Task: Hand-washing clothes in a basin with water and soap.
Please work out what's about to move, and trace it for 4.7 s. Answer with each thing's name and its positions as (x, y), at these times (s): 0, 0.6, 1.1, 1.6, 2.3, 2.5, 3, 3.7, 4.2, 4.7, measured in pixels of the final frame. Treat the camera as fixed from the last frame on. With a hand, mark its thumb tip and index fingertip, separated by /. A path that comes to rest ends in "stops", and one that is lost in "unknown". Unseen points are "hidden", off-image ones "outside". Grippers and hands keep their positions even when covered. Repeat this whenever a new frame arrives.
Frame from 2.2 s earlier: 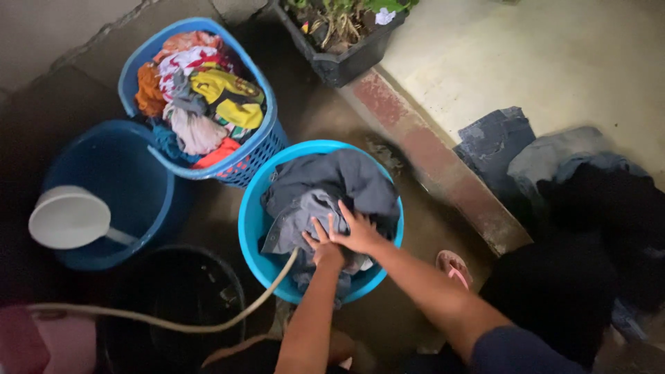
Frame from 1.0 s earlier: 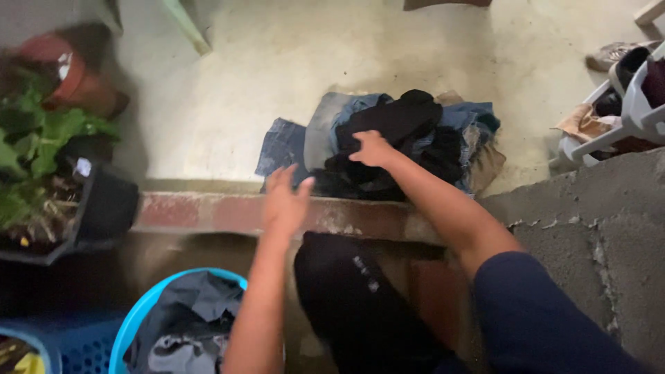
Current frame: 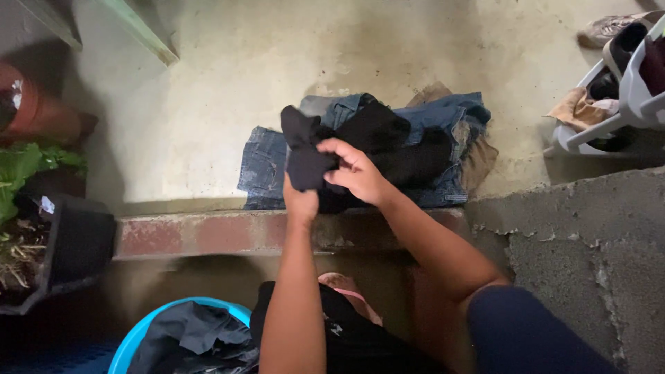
black trousers: (338, 145) (284, 161) (119, 218) outside outside outside (171, 370) (162, 372) outside outside
left hand: (315, 176)/(294, 157) (249, 185)/(257, 172) (15, 311)/(33, 261) outside outside outside outside outside outside outside
right hand: (328, 182)/(322, 152) (330, 158)/(319, 140) (207, 200)/(194, 194) (195, 307)/(169, 300) outside (120, 371)/(111, 368) outside/(99, 362) (69, 350)/(65, 337) (86, 367)/(97, 350) outside/(36, 371)

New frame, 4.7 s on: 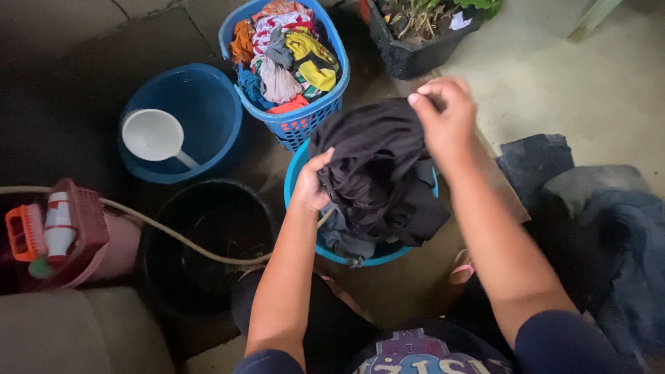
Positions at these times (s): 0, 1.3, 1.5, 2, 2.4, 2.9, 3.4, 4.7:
black trousers: (379, 171) (373, 175) (371, 174) (378, 185) (368, 174) (381, 177) (368, 179) (373, 183)
left hand: (332, 152)/(346, 148) (345, 153)/(343, 144) (328, 146)/(344, 141) (352, 175)/(349, 153) (329, 152)/(341, 147) (345, 161)/(357, 153) (330, 147)/(340, 137) (343, 158)/(354, 155)
right hand: (413, 103)/(417, 105) (376, 151)/(384, 158) (360, 172)/(363, 171) (413, 104)/(413, 106) (372, 157)/(374, 160) (389, 127)/(394, 137) (385, 159)/(392, 152) (381, 172)/(379, 168)

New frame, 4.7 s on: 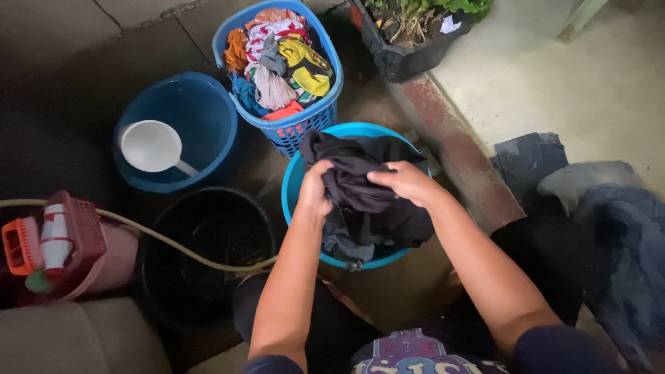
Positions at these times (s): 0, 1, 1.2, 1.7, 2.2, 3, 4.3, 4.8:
black trousers: (366, 187) (377, 180) (375, 182) (370, 184) (378, 187) (377, 190) (350, 198) (373, 152)
left hand: (334, 164)/(346, 159) (362, 176)/(358, 165) (346, 167)/(357, 165) (339, 158)/(354, 155) (352, 179)/(349, 171) (323, 149)/(342, 144) (318, 162)/(318, 163) (346, 203)/(323, 180)
right hand: (374, 176)/(371, 172) (404, 127)/(377, 139) (399, 132)/(377, 145) (398, 136)/(397, 132) (420, 117)/(402, 126) (408, 143)/(393, 148) (371, 225)/(365, 201) (391, 69)/(368, 67)

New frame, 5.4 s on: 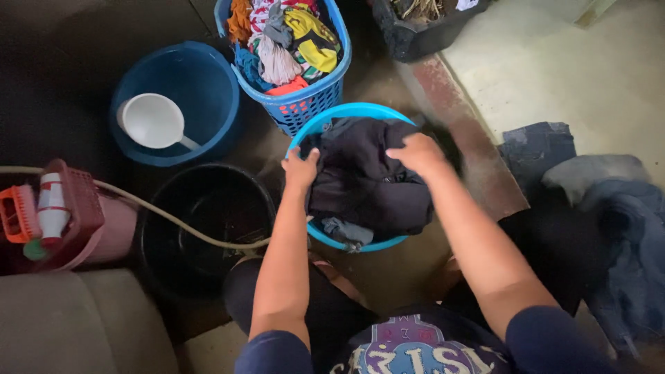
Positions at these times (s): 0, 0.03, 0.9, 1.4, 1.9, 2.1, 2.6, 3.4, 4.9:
black trousers: (369, 177) (366, 176) (354, 167) (369, 177) (385, 170) (380, 181) (378, 162) (391, 162) (392, 178)
left hand: (317, 150)/(292, 147) (318, 152)/(296, 148) (318, 159)/(286, 168) (320, 155)/(328, 133) (335, 153)/(343, 142) (353, 151)/(359, 148) (346, 145)/(360, 141) (377, 174)/(372, 146) (389, 185)/(393, 175)
right hand: (388, 150)/(402, 143) (383, 150)/(396, 137) (345, 144)/(335, 147) (373, 150)/(387, 125) (418, 103)/(413, 106) (397, 131)/(393, 131) (355, 167)/(346, 166) (372, 154)/(377, 139) (371, 180)/(365, 177)

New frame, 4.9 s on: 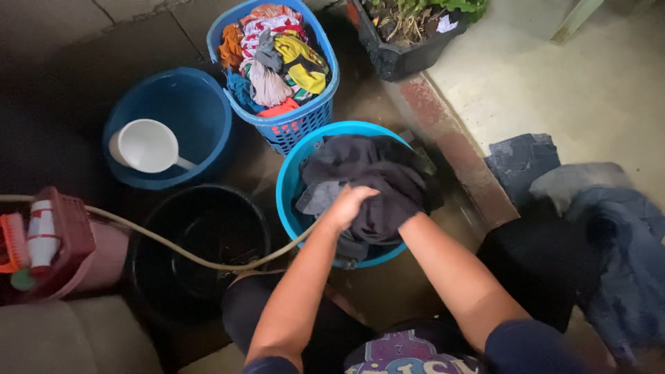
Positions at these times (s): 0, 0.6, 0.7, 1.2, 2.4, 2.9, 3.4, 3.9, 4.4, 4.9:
black trousers: (379, 185) (364, 187) (360, 185) (344, 169) (328, 183) (365, 179) stops
blue jeans with elastic waist: (623, 265) (623, 265) (623, 265) (623, 265) (623, 265) (623, 265) outside outside outside outside
left hand: (376, 191)/(380, 182) (327, 159)/(319, 159) (308, 158)/(300, 161) (257, 144)/(240, 143) (334, 182)/(325, 177) (543, 194)/(543, 185) (606, 239)/(602, 227) (602, 234)/(593, 222) (591, 233)/(579, 199) (594, 214)/(573, 116)
right hand: (358, 187)/(353, 185) (362, 180)/(352, 177) (380, 177)/(371, 176) (404, 167)/(439, 118) (409, 160)/(407, 140) (518, 206)/(528, 196) (584, 241)/(638, 237) (578, 243)/(591, 237) (657, 271)/outside outside

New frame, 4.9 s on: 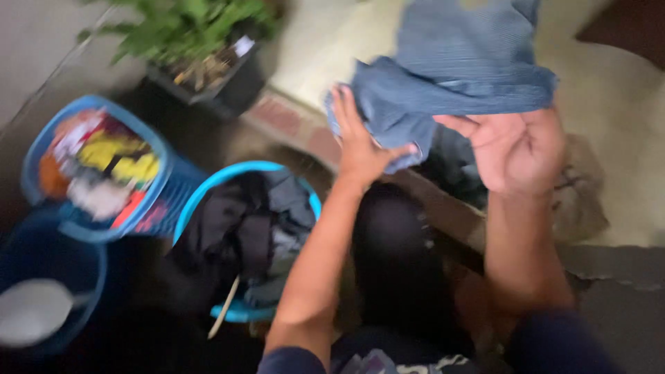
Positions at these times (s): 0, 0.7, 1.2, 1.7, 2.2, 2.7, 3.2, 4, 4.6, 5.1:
blue jeans with elastic waist: (447, 78) (114, 202) (211, 217) (200, 224) stops
light blue denim shorts: (476, 131) (476, 131) (476, 131) (476, 131) (482, 151) (435, 90) (298, 132) (29, 212) (194, 220) (189, 230)
left hand: (413, 153)/(343, 89) (157, 236)/(63, 269) (248, 247)/(220, 229) (281, 198)/(260, 185) (344, 185)/(333, 169) (338, 165)/(325, 150) (238, 157)/(235, 159) outside (250, 221)/(221, 197) (228, 237)/(203, 218)
right hand: (525, 103)/(491, 88) (222, 145)/(167, 147) (289, 170)/(291, 164) (382, 150)/(387, 142) (460, 182)/(468, 172) (425, 92)/(420, 72) (340, 85)/(318, 70) (137, 155)/(95, 132) (290, 163)/(290, 151) (397, 172)/(401, 164)

